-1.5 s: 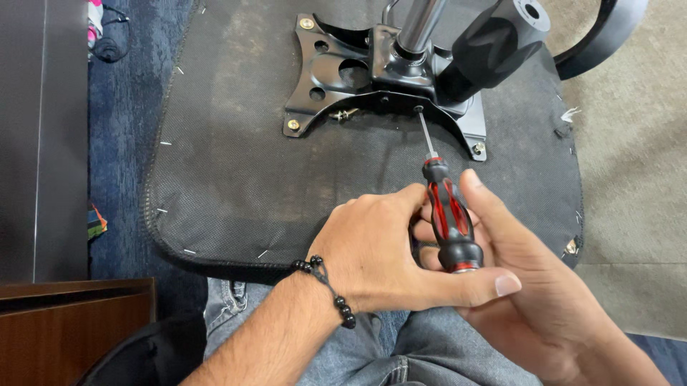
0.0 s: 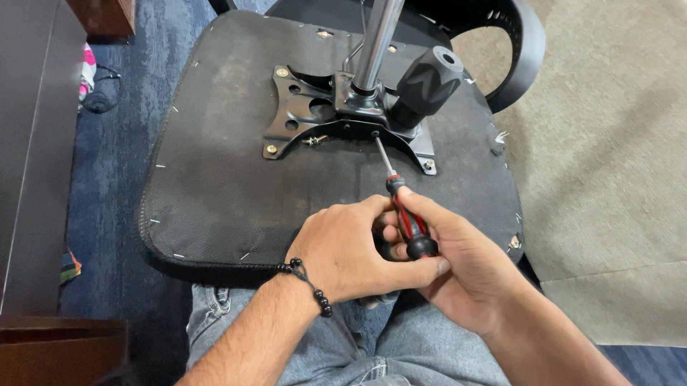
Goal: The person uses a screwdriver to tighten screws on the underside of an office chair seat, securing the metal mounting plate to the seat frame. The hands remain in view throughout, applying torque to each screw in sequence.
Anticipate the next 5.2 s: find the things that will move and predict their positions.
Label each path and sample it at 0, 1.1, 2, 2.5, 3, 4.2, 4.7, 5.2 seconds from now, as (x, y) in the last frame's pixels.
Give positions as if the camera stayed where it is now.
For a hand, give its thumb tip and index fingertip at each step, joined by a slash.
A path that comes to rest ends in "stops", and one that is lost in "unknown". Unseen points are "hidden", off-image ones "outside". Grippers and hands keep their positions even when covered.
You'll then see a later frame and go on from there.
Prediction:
red and black screwdriver: (405, 208) (402, 200) (405, 194) (406, 187) (417, 184) (407, 180) (406, 169) (411, 184)
left hand: (439, 271)/(393, 231) (440, 269)/(390, 233) (437, 261)/(388, 230) (439, 253)/(393, 236) (454, 245)/(403, 231) (430, 241)/(399, 217) (441, 252)/(399, 217) (455, 253)/(413, 235)
right hand: (408, 187)/(389, 215) (419, 189)/(388, 217) (423, 190)/(395, 220) (426, 178)/(398, 211) (435, 170)/(410, 201) (424, 162)/(398, 197) (426, 162)/(398, 193) (422, 162)/(403, 197)

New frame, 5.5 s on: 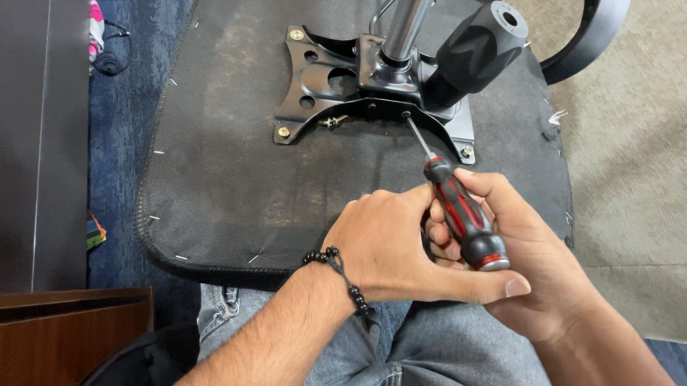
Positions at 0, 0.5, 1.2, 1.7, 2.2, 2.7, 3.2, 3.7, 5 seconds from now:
red and black screwdriver: (449, 191) (450, 199) (456, 197) (458, 203) (457, 204) (455, 197) (457, 197) (456, 201) (439, 209)
left hand: (509, 294)/(443, 234) (497, 301)/(432, 233) (508, 306)/(432, 228) (506, 301)/(424, 244) (504, 301)/(437, 241) (506, 261)/(450, 239) (474, 188)/(435, 238) (456, 155)/(441, 211) (453, 165)/(425, 210)
right hand: (467, 172)/(443, 216) (469, 180)/(445, 224) (480, 183)/(448, 216) (473, 188)/(447, 236) (477, 187)/(446, 229) (481, 195)/(452, 223) (503, 165)/(459, 227) (481, 187)/(447, 222) (459, 196)/(423, 226)

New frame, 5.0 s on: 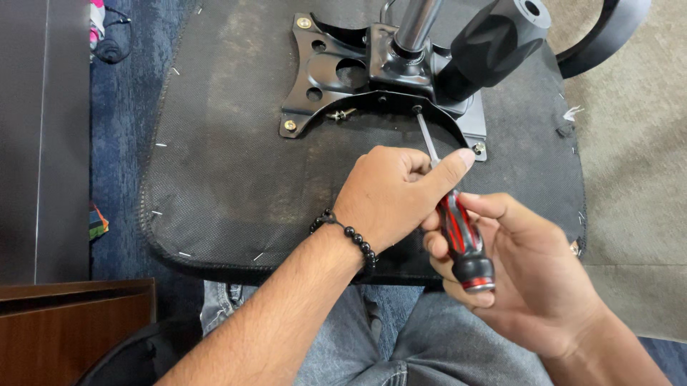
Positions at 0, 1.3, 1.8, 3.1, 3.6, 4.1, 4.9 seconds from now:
red and black screwdriver: (450, 206) (440, 209) (452, 207) (464, 204) stops
left hand: (466, 160)/(434, 207) (458, 165)/(423, 190) (471, 165)/(428, 194) (483, 167)/(442, 189) (475, 168)/(431, 202) (476, 167)/(424, 209) (478, 161)/(438, 215)
right hand: (470, 193)/(433, 223) (439, 214)/(438, 232) (471, 208)/(444, 231) (482, 184)/(450, 218) (461, 220)/(453, 234) (476, 209)/(462, 239) (489, 197)/(457, 229)

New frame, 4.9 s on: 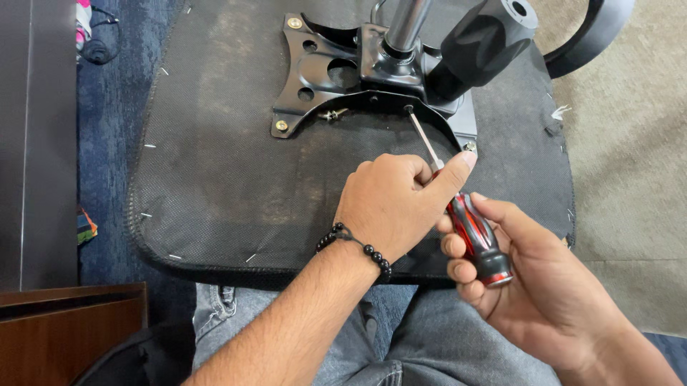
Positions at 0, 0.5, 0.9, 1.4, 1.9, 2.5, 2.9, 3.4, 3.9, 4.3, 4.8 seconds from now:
right hand: (481, 196)/(449, 228) (482, 195)/(445, 225) (460, 208)/(452, 240) (481, 196)/(451, 228) (475, 198)/(446, 246) (474, 208)/(437, 234) (477, 197)/(445, 225) (462, 215)/(443, 237) (467, 213)/(442, 234) (472, 205)/(435, 225) (483, 209)/(442, 239)

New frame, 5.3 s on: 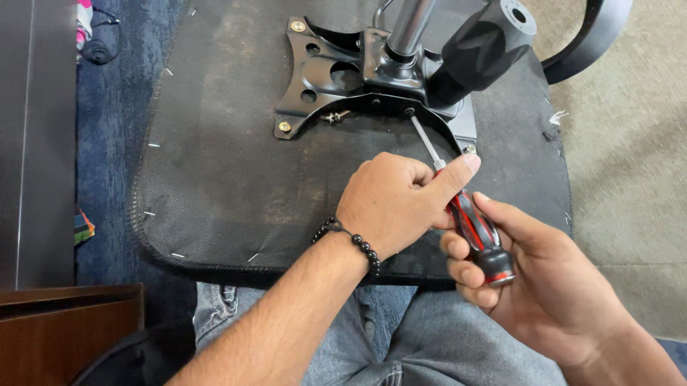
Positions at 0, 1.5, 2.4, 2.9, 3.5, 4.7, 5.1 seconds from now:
red and black screwdriver: (457, 200) (456, 202) (453, 204) (454, 205) (450, 202) (444, 200) (442, 204)
left hand: (475, 163)/(436, 218) (473, 166)/(433, 218) (470, 173)/(426, 221) (465, 173)/(425, 218) (458, 170)/(420, 215) (443, 161)/(422, 195) (443, 163)/(420, 198)
right hand: (484, 197)/(442, 224) (480, 196)/(450, 229) (477, 194)/(449, 229) (464, 209)/(443, 240) (450, 247)/(462, 200) (432, 223)/(457, 218) (456, 211)/(443, 233)

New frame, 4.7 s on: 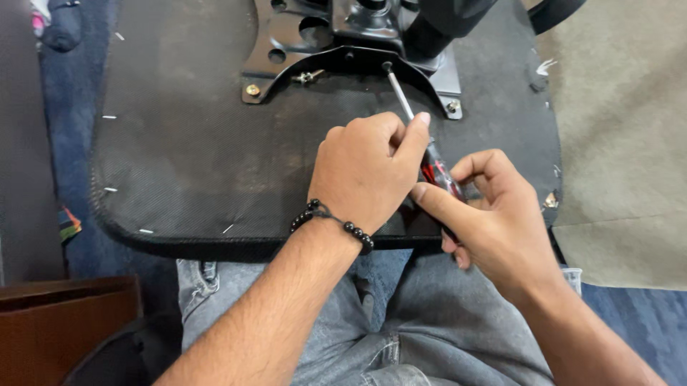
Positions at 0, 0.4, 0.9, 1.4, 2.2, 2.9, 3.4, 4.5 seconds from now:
red and black screwdriver: (428, 161) (427, 165) (418, 178) (420, 179) (418, 171) (412, 168) (444, 162) (432, 165)
left hand: (423, 115)/(405, 157) (424, 118)/(403, 161) (402, 97)/(401, 147) (408, 105)/(392, 150) (409, 106)/(397, 142) (421, 102)/(411, 149) (463, 120)/(431, 183) (442, 101)/(437, 164)
right hand: (417, 186)/(444, 180) (442, 172)/(430, 197) (438, 175)/(407, 207) (415, 169)/(410, 199) (435, 165)/(415, 179) (422, 196)/(409, 191) (482, 170)/(438, 192) (470, 181)/(424, 214)

